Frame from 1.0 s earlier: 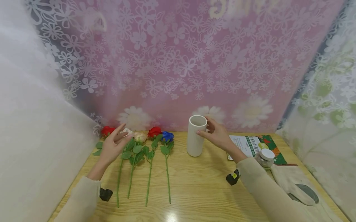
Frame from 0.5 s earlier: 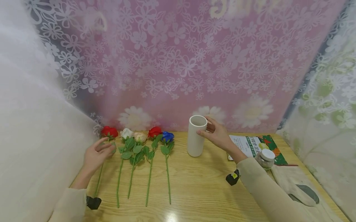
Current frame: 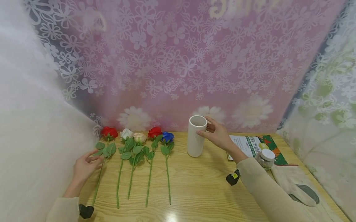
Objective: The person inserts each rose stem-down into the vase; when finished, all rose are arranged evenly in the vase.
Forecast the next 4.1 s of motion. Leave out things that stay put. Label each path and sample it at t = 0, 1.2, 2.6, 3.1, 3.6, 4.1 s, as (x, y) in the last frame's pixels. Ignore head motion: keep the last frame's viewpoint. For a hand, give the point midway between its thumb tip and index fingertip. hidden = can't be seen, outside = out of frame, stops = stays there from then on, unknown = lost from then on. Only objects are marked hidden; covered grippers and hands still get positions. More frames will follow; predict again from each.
red rose: (106, 151) (107, 151) (118, 118) (119, 107) (133, 98) (143, 91)
left hand: (106, 153) (108, 162) (128, 132) (136, 118) (150, 107) (161, 99)

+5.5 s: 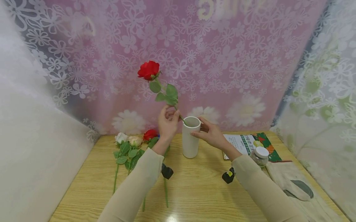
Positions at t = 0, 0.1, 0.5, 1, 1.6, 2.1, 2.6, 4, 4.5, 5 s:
red rose: (167, 96) (168, 97) (179, 97) (183, 105) (182, 108) (178, 109) stops
left hand: (181, 108) (183, 109) (189, 114) (193, 119) (191, 121) (188, 121) (179, 130) (119, 152) (120, 157) (120, 160)

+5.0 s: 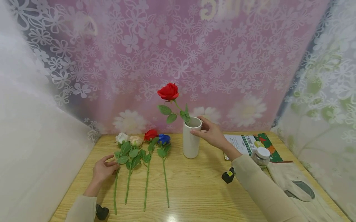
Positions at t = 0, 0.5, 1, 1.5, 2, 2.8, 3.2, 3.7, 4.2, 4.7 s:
white rose: (120, 157) (120, 155) (114, 145) (113, 133) (114, 120) (112, 109) (117, 103) (129, 101) (152, 101) (163, 98)
left hand: (121, 160) (121, 161) (117, 152) (120, 139) (125, 128) (129, 113) (134, 106) (146, 104) (163, 106) (172, 104)

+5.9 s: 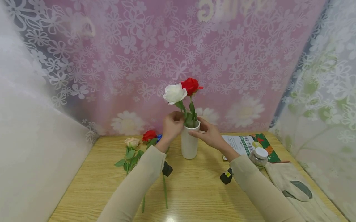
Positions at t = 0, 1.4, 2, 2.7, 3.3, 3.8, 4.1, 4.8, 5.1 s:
white rose: (182, 109) (171, 107) stops
peach rose: (129, 161) (129, 161) (129, 161) (129, 161) (128, 162) (128, 162) (126, 162) (123, 150) (125, 144)
left hand: (188, 117) (179, 125) (155, 132) (133, 150) (131, 162) (131, 164) (129, 162) (128, 150) (128, 144)

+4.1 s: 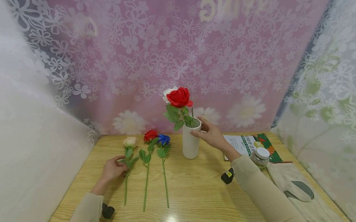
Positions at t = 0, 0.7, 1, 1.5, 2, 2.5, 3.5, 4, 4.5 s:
peach rose: (128, 161) (125, 149) (126, 144) (133, 131) (138, 115) (149, 106) (170, 106) (184, 112) (185, 112)
left hand: (131, 162) (130, 150) (130, 144) (137, 136) (145, 116) (155, 107) (177, 106) (188, 116) (188, 119)

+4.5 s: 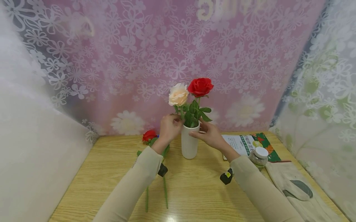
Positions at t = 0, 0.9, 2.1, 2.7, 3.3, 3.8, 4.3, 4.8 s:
peach rose: (184, 112) (186, 114) (191, 115) stops
red rose: (149, 142) (149, 142) (149, 142) (149, 142) (147, 157) (145, 156) (141, 154) (136, 142)
left hand: (187, 119) (186, 116) (152, 132) (149, 149) (152, 159) (150, 161) (147, 158) (143, 144)

